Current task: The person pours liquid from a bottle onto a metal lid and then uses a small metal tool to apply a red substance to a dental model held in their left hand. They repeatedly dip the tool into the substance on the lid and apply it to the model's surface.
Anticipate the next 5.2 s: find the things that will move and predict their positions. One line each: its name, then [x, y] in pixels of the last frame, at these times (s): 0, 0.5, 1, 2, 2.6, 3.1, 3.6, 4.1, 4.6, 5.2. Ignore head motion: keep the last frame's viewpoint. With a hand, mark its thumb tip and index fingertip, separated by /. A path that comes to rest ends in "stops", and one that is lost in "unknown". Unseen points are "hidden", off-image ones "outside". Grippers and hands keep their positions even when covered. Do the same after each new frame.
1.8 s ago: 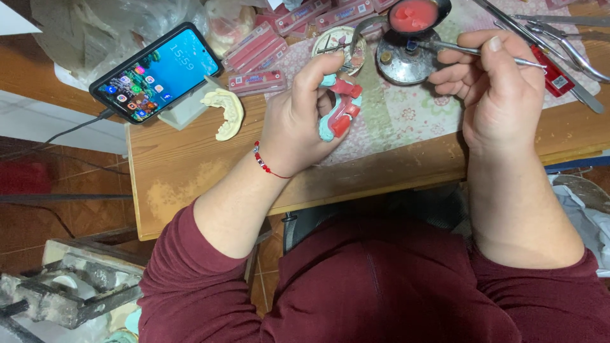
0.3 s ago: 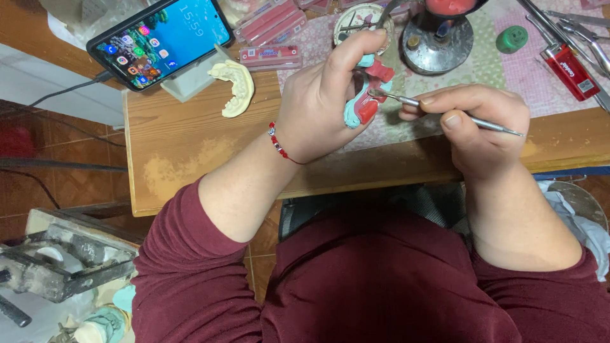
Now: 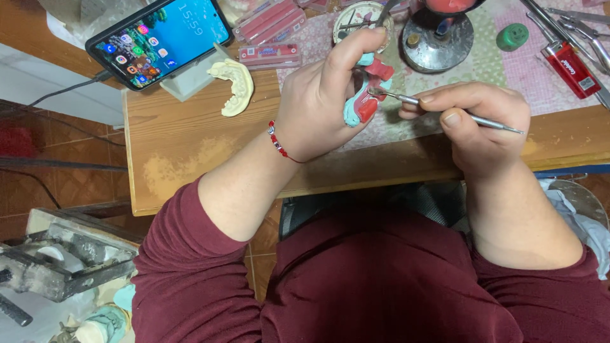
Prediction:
slim metal wax spatula: [446, 111] [449, 109] [448, 111] [450, 116] [452, 116] [452, 111] [443, 117] [435, 118] [432, 121] [449, 117]
right hand: [446, 115]/[430, 109] [452, 111]/[434, 108] [448, 112]/[432, 110] [441, 115]/[431, 106] [445, 116]/[435, 107] [443, 110]/[435, 102] [432, 117]/[426, 106] [422, 118]/[416, 108] [421, 123]/[415, 110] [439, 121]/[433, 109]

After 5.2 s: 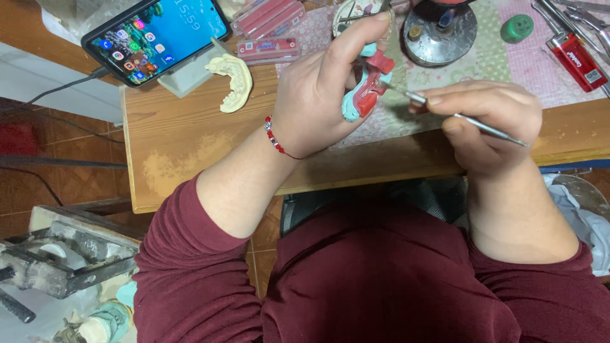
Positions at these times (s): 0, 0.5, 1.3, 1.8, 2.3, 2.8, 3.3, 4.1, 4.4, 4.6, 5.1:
turquoise dental model with red wax: [368, 81] [367, 81] [367, 80] [368, 77] [369, 77] [365, 75] [371, 58] [361, 61] [361, 63] [361, 64] [362, 69]
slim metal wax spatula: [451, 113] [435, 121] [441, 118] [450, 111] [447, 113] [511, 43] [513, 35] stops
left hand: [374, 88]/[372, 28] [375, 87]/[371, 31] [379, 85]/[376, 26] [375, 87]/[369, 19] [378, 89]/[370, 21] [381, 105]/[357, 22] [368, 107]/outside [368, 89]/[350, 13] [377, 96]/[355, 14] [376, 93]/[355, 24] [376, 93]/[354, 30]
right hand: [441, 118]/[434, 105] [425, 124]/[420, 109] [428, 115]/[423, 103] [436, 112]/[430, 101] [433, 113]/[428, 104] [518, 36]/[498, 34] [522, 32]/[501, 25] [526, 36]/[503, 36] stops

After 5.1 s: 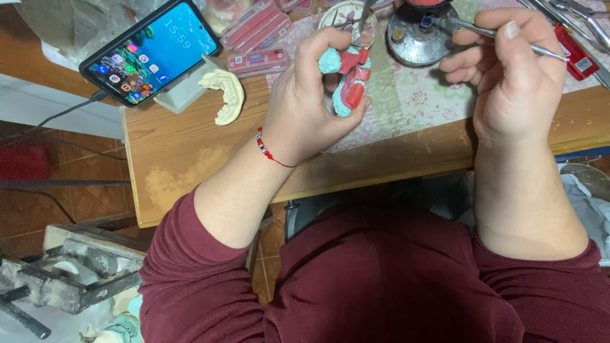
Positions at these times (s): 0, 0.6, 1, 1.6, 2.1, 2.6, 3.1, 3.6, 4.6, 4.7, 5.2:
right hand: [511, 34]/[488, 36] [511, 33]/[489, 37] [511, 32]/[487, 32] [524, 29]/[488, 28] [520, 30]/[488, 29] stops

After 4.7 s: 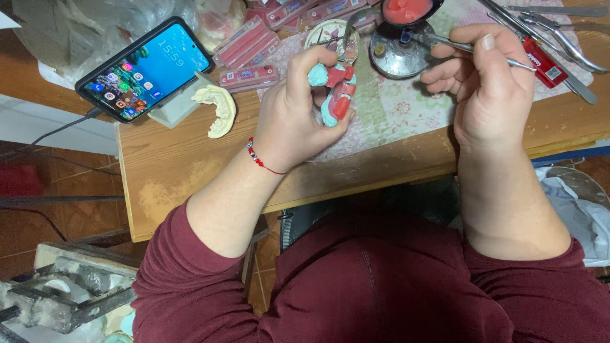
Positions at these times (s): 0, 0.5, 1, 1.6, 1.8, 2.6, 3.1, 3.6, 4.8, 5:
slim metal wax spatula: [469, 49] [468, 48] [467, 49] [411, 112] [408, 117] [402, 123] [402, 124] [403, 119] [405, 122] [397, 128]
left hand: [354, 113]/[326, 53] [352, 114]/[326, 54] [352, 112]/[325, 54] [351, 110]/[326, 62] [348, 108]/[325, 63] stops
right hand: [489, 44]/[462, 42] [487, 44]/[459, 44] [485, 43]/[460, 44] [422, 115]/[403, 112] [417, 119]/[398, 117] [405, 125]/[391, 121] [403, 127]/[389, 122] [410, 123]/[394, 120] [409, 121]/[395, 114] [402, 127]/[389, 120]

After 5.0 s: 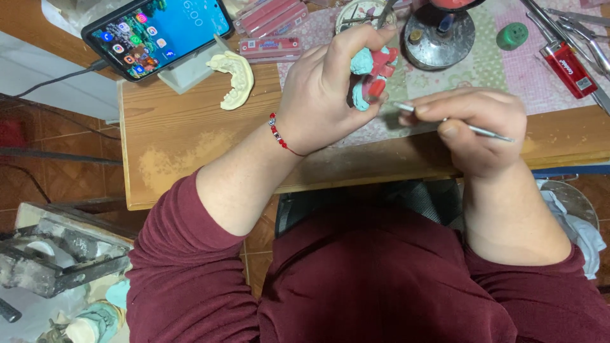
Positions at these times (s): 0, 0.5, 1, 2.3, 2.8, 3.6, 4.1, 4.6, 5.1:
turquoise dental model with red wax: [373, 76] [374, 76] [375, 77] [375, 76] [374, 76] [374, 75] [372, 73] [366, 58] [366, 59]
slim metal wax spatula: [438, 117] [435, 118] [438, 115] [441, 110] [437, 114] [448, 108] [451, 109] [514, 36] [518, 36]
left hand: [383, 92]/[372, 38] [382, 92]/[377, 36] [384, 92]/[376, 39] [383, 93]/[372, 40] [383, 92]/[373, 40] [384, 94]/[371, 37] [385, 92]/[371, 35] [389, 95]/[357, 18] [385, 90]/[356, 18]
right hand: [446, 117]/[429, 109] [435, 115]/[424, 105] [436, 113]/[427, 103] [436, 112]/[426, 102] [433, 113]/[426, 103] [447, 114]/[435, 104] [449, 113]/[436, 103] [528, 29]/[507, 31] [533, 30]/[512, 30]

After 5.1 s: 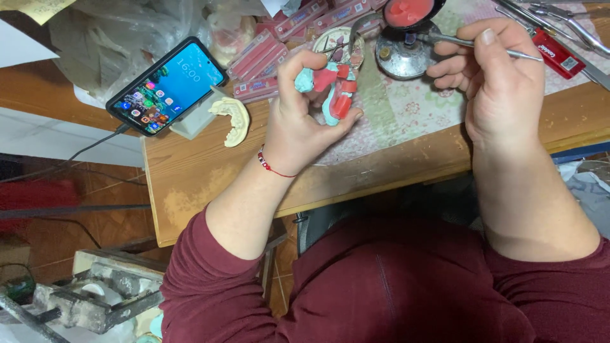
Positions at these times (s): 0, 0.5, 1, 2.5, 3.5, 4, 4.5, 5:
turquoise dental model with red wax: [334, 91] [336, 93] [335, 93] [335, 99] stops
slim metal wax spatula: [476, 45] [474, 50] [475, 49] [463, 74] [399, 129] [400, 122] [400, 119] [395, 120]
left hand: [359, 113]/[316, 60] [359, 113]/[320, 63] [359, 114]/[320, 64] [355, 115]/[320, 71] [352, 115]/[323, 73] stops
right hand: [487, 38]/[470, 40] [487, 42]/[469, 45] [488, 41]/[469, 43] [482, 69]/[460, 74] [405, 133]/[390, 128] [405, 124]/[390, 120] [401, 121]/[386, 115] [392, 125]/[379, 115]

